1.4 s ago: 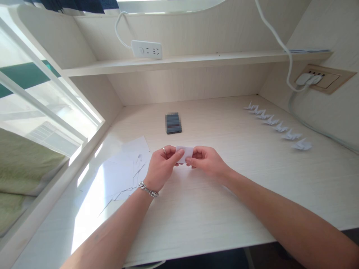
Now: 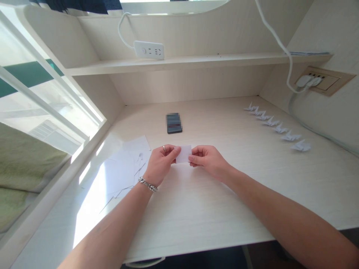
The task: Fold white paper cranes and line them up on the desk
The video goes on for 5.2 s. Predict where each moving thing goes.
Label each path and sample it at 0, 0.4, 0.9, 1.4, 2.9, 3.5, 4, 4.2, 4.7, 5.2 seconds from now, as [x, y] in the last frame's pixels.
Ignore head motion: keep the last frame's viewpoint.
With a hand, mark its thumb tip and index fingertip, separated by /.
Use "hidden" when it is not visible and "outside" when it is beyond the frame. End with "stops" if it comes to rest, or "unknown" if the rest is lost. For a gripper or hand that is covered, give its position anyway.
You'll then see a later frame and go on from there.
folded white paper: [183, 154] [188, 156] [188, 159] [187, 160] stops
left hand: [182, 148]/[180, 154] [184, 150]/[184, 156] [187, 155]/[185, 156] [187, 156]/[185, 158] [183, 158]/[185, 158] [184, 160]/[185, 159] [182, 152]/[184, 149] [186, 155]/[183, 150] stops
right hand: [187, 157]/[189, 158] [190, 148]/[192, 154] [190, 149]/[190, 155] [188, 155]/[189, 158] [190, 160]/[187, 156] [187, 158]/[185, 159] stops

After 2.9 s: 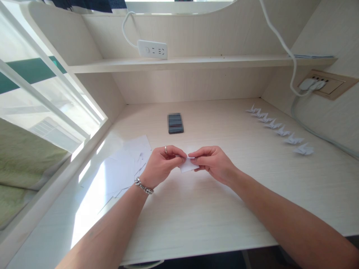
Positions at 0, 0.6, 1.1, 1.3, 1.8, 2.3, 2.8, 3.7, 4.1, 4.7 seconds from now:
left hand: [185, 159]/[186, 159] [186, 161]/[187, 160] [184, 153]/[186, 150] [188, 155]/[185, 151] [186, 156]/[185, 151] [186, 155]/[184, 152] [186, 155]/[184, 152] [187, 155]/[186, 152] [185, 152]/[184, 147] [188, 157]/[186, 163]
right hand: [191, 161]/[189, 157] [189, 159]/[187, 160] [190, 155]/[189, 155] [189, 157]/[187, 156] [189, 158]/[188, 158] [189, 158]/[189, 156] [189, 159]/[188, 159] [189, 163]/[189, 161] [188, 162]/[190, 160] [188, 161]/[190, 166]

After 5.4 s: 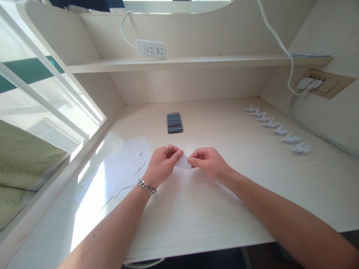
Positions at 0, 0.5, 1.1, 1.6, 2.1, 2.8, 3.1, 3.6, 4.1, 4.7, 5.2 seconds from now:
folded white paper: [183, 162] [182, 156] [185, 163] [189, 166] [185, 158] [191, 154] [185, 155] [188, 155] [187, 158] [187, 161] [187, 161]
left hand: [185, 152]/[182, 158] [186, 153]/[183, 158] [186, 151]/[183, 156] [187, 152]/[186, 158] [181, 147]/[180, 152] [180, 154]/[180, 156] [193, 161]/[186, 163] [190, 156]/[188, 157] [191, 160]/[189, 158] [189, 158]/[189, 157] [188, 158]/[189, 160]
right hand: [188, 160]/[191, 164] [190, 156]/[189, 160] [190, 157]/[191, 162] [191, 159]/[192, 163] [190, 153]/[190, 158] [194, 149]/[195, 154] [190, 152]/[190, 155] [189, 156]/[190, 158] [191, 159]/[193, 159] [192, 158]/[191, 155] [193, 156]/[190, 154]

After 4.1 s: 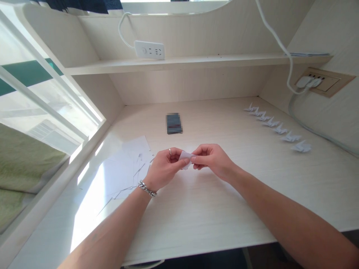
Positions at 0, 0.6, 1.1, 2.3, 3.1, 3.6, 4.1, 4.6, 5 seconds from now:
left hand: [191, 160]/[188, 159] [189, 159]/[188, 158] [188, 158]/[188, 161] [189, 162]/[189, 165] [186, 154]/[187, 151] [190, 158]/[187, 152] [190, 158]/[185, 151] [191, 164]/[189, 155] [190, 161]/[185, 152]

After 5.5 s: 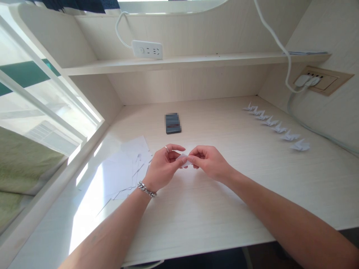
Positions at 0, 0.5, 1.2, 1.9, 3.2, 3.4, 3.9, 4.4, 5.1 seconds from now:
folded white paper: [186, 160] [182, 155] [184, 156] [183, 161] [186, 162] [186, 169] [191, 160] [187, 159] [188, 159]
left hand: [188, 158]/[184, 151] [183, 153]/[177, 146] [186, 156]/[184, 154] [188, 158]/[187, 162] [187, 157]/[187, 163] [187, 163]/[188, 169] [187, 158]/[187, 162] stops
right hand: [188, 157]/[190, 162] [192, 148]/[193, 157] [192, 154]/[192, 159] [192, 160]/[190, 165] [191, 156]/[190, 159] [191, 161]/[191, 165] [197, 153]/[198, 156] [193, 157]/[192, 161] [191, 154]/[192, 158]

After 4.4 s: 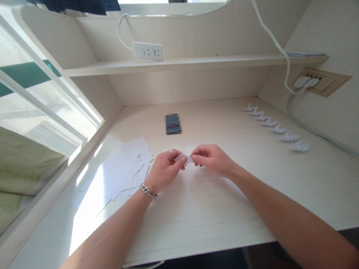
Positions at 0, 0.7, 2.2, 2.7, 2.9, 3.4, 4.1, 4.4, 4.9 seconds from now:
left hand: [187, 158]/[185, 163] [188, 159]/[187, 164] [185, 155]/[186, 165] [186, 154]/[187, 157] [187, 153]/[187, 157] [185, 150]/[183, 155] [185, 152]/[183, 156] [184, 150]/[180, 150] [184, 149]/[182, 149]
right hand: [193, 157]/[191, 161] [191, 155]/[192, 158] [186, 162]/[190, 149] [191, 150]/[189, 149] [190, 151]/[190, 151] [187, 148]/[187, 152] [186, 150]/[185, 151] [185, 153]/[185, 153] [186, 154]/[186, 153]

